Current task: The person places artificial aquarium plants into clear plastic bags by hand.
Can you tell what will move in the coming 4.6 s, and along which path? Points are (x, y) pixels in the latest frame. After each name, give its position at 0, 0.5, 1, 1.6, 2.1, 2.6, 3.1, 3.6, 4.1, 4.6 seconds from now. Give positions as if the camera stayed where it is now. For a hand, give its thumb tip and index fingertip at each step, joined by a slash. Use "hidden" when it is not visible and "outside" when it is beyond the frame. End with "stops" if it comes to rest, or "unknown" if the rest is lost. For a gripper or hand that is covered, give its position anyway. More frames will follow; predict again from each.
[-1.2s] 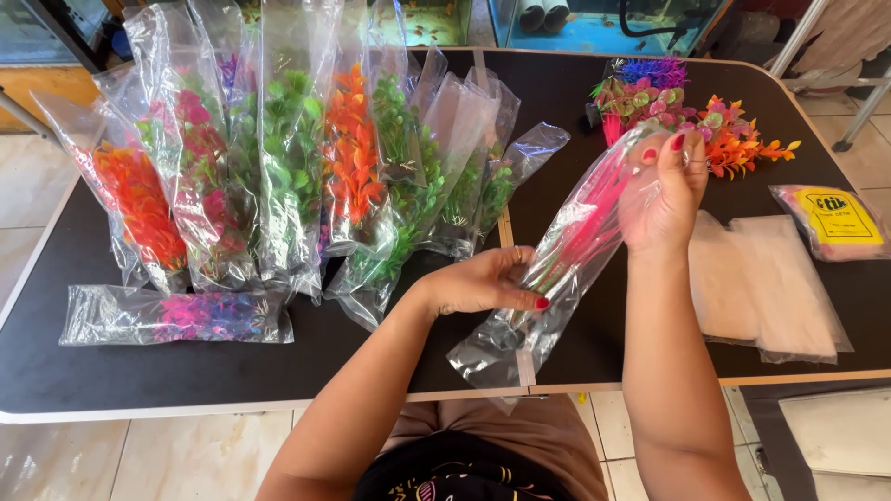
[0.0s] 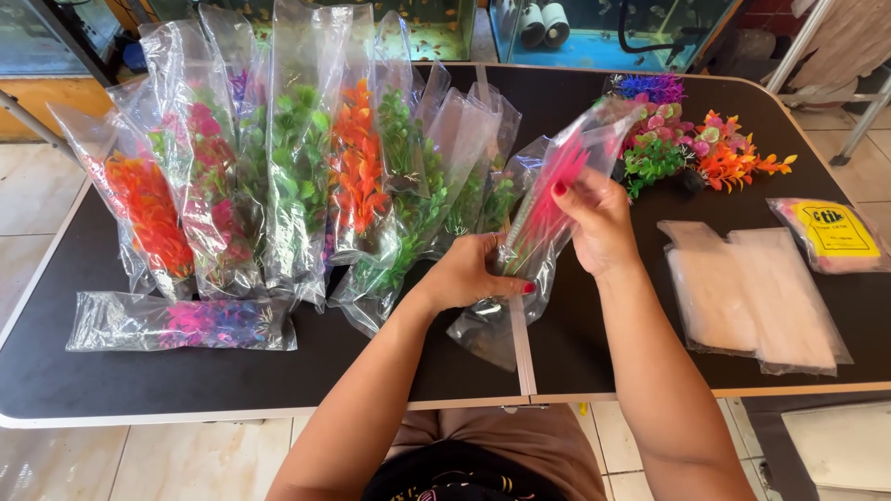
clear bag with pink artificial plant: (546, 220) (559, 237) (559, 243) (519, 181) (482, 171) (493, 178) (481, 171) (456, 159) (525, 148) (503, 148)
left hand: (529, 288)/(519, 264) (530, 294)/(511, 286) (512, 321)/(505, 303) (523, 230)/(509, 225) (499, 179)/(482, 176) (521, 80)/(468, 115) outside/(460, 50) outside (361, 163)/(359, 167) (447, 260)/(442, 254)
right hand: (556, 187)/(558, 171) (627, 152)/(633, 156) (679, 144)/(694, 140) (510, 214)/(513, 204) (490, 251)/(487, 215) (497, 272)/(456, 241) (485, 286)/(471, 275) (499, 241)/(499, 240) (522, 184)/(538, 169) (511, 181)/(507, 159)

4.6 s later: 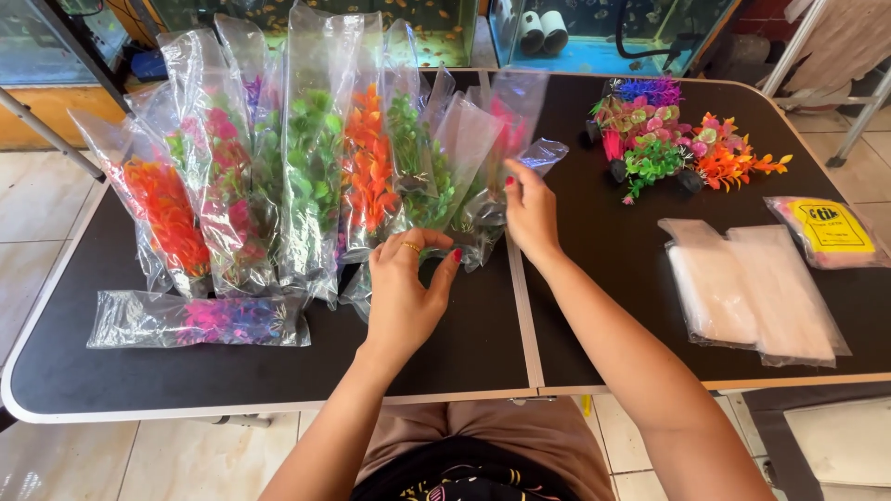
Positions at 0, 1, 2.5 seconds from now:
left hand: (451, 259)/(446, 253) (511, 310)/(507, 301) (530, 321)/(526, 303)
right hand: (512, 183)/(508, 162) (493, 181)/(503, 155) (741, 216)/(739, 221)

